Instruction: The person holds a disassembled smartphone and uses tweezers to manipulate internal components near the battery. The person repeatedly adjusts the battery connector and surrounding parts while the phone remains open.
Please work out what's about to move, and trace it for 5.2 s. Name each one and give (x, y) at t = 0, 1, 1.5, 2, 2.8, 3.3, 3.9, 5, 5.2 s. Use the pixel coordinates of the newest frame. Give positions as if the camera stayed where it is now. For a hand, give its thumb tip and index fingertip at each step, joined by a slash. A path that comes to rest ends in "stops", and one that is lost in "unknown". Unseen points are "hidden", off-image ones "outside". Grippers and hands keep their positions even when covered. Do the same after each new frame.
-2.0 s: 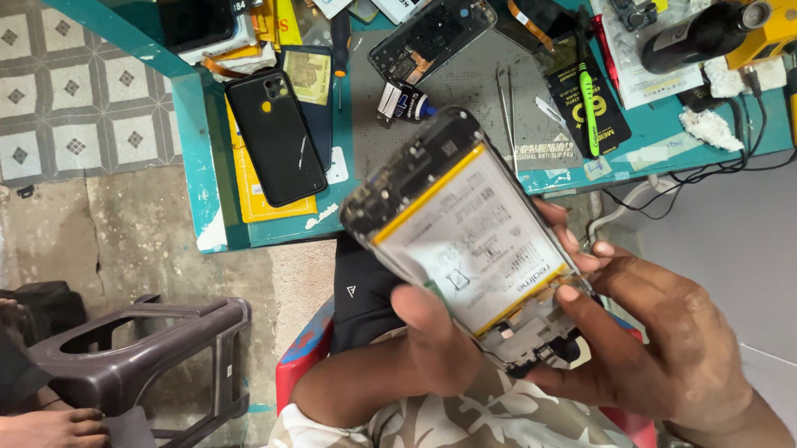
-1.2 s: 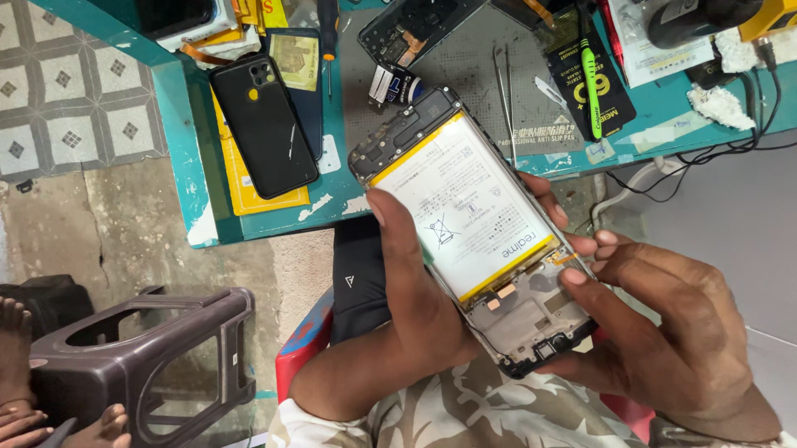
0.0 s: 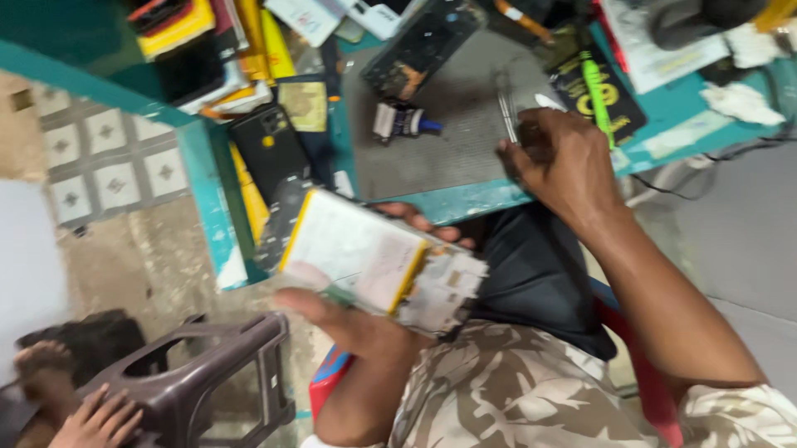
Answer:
opened Realme smartphone with exposed battery: (371, 258) (396, 237) (424, 254) (425, 256) (425, 256) (431, 261) (429, 259) stops
metal tweezers: (509, 122) (680, 124) (679, 300) (650, 308) (644, 341) (652, 343) (651, 313) (638, 277) (638, 263)
left hand: (270, 311)/(396, 213) (271, 243)/(424, 185) (294, 277)/(463, 219) (299, 286)/(471, 223) (293, 281)/(470, 230) (299, 277)/(468, 232) (294, 274)/(470, 233) (314, 270)/(471, 226) (312, 274)/(471, 228)
right hand: (509, 150)/(525, 127) (683, 151)/(681, 131) (714, 322)/(717, 266) (678, 327)/(724, 289) (633, 343)/(685, 336) (627, 334)/(692, 328) (653, 320)/(649, 293) (654, 289)/(652, 256) (651, 269)/(665, 247)

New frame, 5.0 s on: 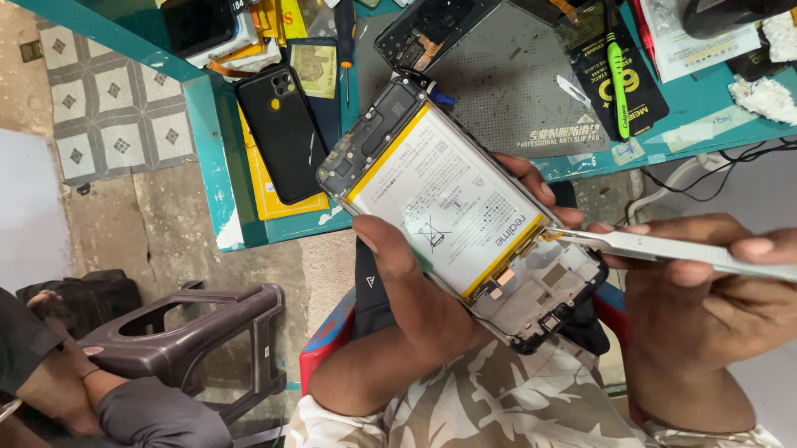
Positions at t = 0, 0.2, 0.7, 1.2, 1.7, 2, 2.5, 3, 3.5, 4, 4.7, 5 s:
opened Realme smartphone with exposed battery: (458, 215) (463, 217) (464, 224) (446, 218) (429, 228) (425, 223) (431, 227) (432, 229) (432, 231) (435, 238) (430, 236) (447, 232)
metal tweezers: (685, 253) (685, 238) (708, 211) (720, 214) (589, 111) (595, 103) stops
left hand: (343, 226)/(507, 193) (342, 229)/(507, 196) (347, 250)/(514, 180) (339, 276)/(493, 178) (309, 271)/(469, 181) (316, 278)/(465, 180) (449, 260)/(474, 171) (465, 266)/(479, 180) (471, 274)/(482, 183) (468, 277)/(487, 190) (440, 260)/(477, 184) (429, 244)/(494, 187)
right hand: (695, 270)/(691, 239) (694, 250)/(707, 230) (707, 219)/(715, 214) (734, 223)/(742, 210) (599, 129)/(590, 103) (612, 124)/(624, 103) (545, 257)/(529, 223) (575, 281)/(542, 219) (556, 259)/(544, 220) (556, 267)/(546, 221) (554, 276)/(532, 227) (546, 299)/(550, 244)

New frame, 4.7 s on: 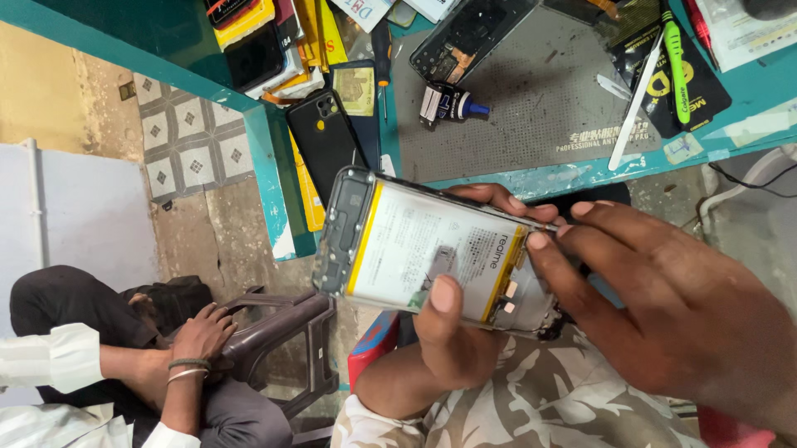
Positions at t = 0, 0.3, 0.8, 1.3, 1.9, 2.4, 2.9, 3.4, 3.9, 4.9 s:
opened Realme smartphone with exposed battery: (441, 254) (457, 250) (467, 252) (473, 242) (477, 246) (472, 254) (479, 249) (492, 265) (492, 282) (504, 260)
left hand: (440, 283)/(488, 202) (431, 266)/(506, 204) (443, 282)/(509, 208) (422, 262)/(504, 198) (421, 263)/(511, 202) (437, 284)/(512, 208) (426, 271)/(509, 207) (452, 295)/(515, 225) (480, 324)/(518, 227) (462, 285)/(526, 221)
right hand: (577, 295)/(548, 245) (567, 320)/(568, 263) (551, 337)/(564, 253) (553, 341)/(571, 243) (548, 349)/(567, 256) (540, 358)/(567, 254) (538, 343)/(563, 250) (579, 280)/(622, 205) (569, 261)/(632, 213) (582, 266)/(613, 203)

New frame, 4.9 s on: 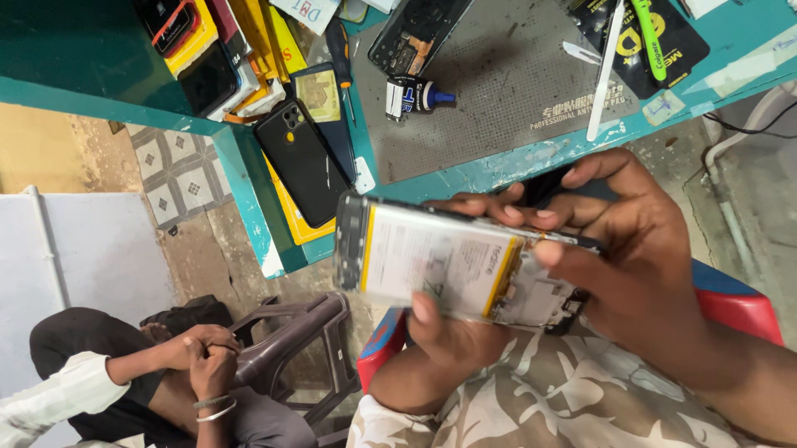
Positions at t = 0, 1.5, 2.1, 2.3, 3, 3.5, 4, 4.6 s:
opened Realme smartphone with exposed battery: (463, 263) (387, 194) (389, 200) (386, 202) (396, 198) (396, 200) (388, 200) (403, 196)
metal tweezers: (605, 67) (605, 67) (579, 53) (585, 64) (596, 308) (643, 307) (626, 316) (613, 301)
left hand: (410, 302)/(480, 219) (469, 223)/(446, 185) (463, 253)/(438, 191) (459, 256)/(438, 199) (484, 249)/(467, 206) (486, 256)/(469, 212) (484, 254)/(464, 213) (488, 261)/(466, 210)
right hand: (549, 255)/(575, 182) (632, 121)/(637, 113) (606, 79)/(579, 55) (634, 38)/(635, 22) (564, 243)/(583, 218) (608, 278)/(636, 279) (583, 294)/(601, 290) (572, 267)/(605, 252)

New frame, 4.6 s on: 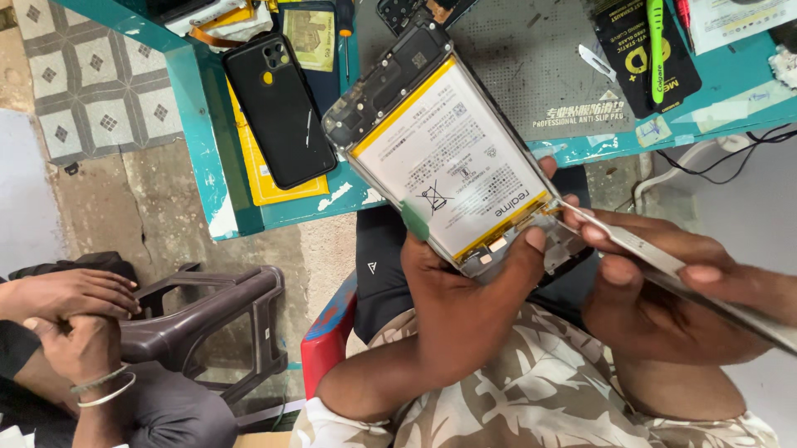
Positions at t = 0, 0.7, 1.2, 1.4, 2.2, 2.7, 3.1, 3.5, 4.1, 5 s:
opened Realme smartphone with exposed battery: (456, 152) (448, 155) (448, 154) (448, 156) (451, 152) (456, 150) (456, 149) (459, 148) (459, 157) (511, 147)
metal tweezers: (679, 274) (669, 288) (669, 288) (671, 282) (668, 280) (675, 267) (672, 281) (669, 260) (699, 251) outside
left hand: (537, 230)/(520, 177) (531, 224)/(517, 174) (534, 220)/(523, 181) (537, 219)/(524, 178) (536, 222)/(528, 185) (540, 217)/(532, 188) (542, 220)/(532, 190) (537, 216)/(519, 174) (554, 237)/(534, 188) (604, 226)/(592, 182)
right hand: (615, 246)/(646, 235) (593, 267)/(639, 253) (596, 256)/(661, 246) (601, 254)/(645, 244) (590, 244)/(599, 240) (610, 251)/(651, 243) (599, 252)/(641, 251) (599, 242)/(652, 239) (653, 257)/(676, 237) (691, 244)/(768, 248)

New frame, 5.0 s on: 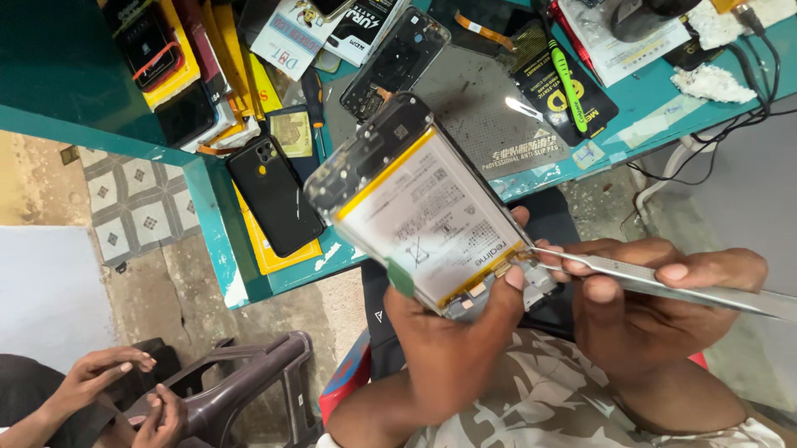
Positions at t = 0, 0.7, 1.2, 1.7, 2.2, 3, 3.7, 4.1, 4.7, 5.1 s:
opened Realme smartphone with exposed battery: (423, 212) (428, 205) (419, 208) (431, 206) (428, 205) (434, 206) (445, 206) (453, 206) (449, 222) (439, 226)
metal tweezers: (666, 281) (639, 305) (630, 312) (644, 292) (641, 289) (644, 298) (663, 276) (668, 237) (547, 99) (541, 98)
left hand: (516, 269)/(497, 232) (507, 259)/(498, 224) (505, 255)/(497, 226) (518, 262)/(507, 226) (514, 259)/(502, 227) (519, 267)/(505, 227) (529, 265)/(520, 231) (540, 269)/(520, 227) (504, 280)/(484, 206) (496, 285)/(469, 213)
right hand: (598, 276)/(672, 271) (561, 278)/(598, 275) (552, 282)/(588, 280) (582, 278)/(603, 276) (576, 277)/(588, 271) (581, 281)/(627, 271) (616, 278)/(640, 260) (643, 251)/(660, 239) (564, 135)/(574, 115) (551, 126)/(564, 111)

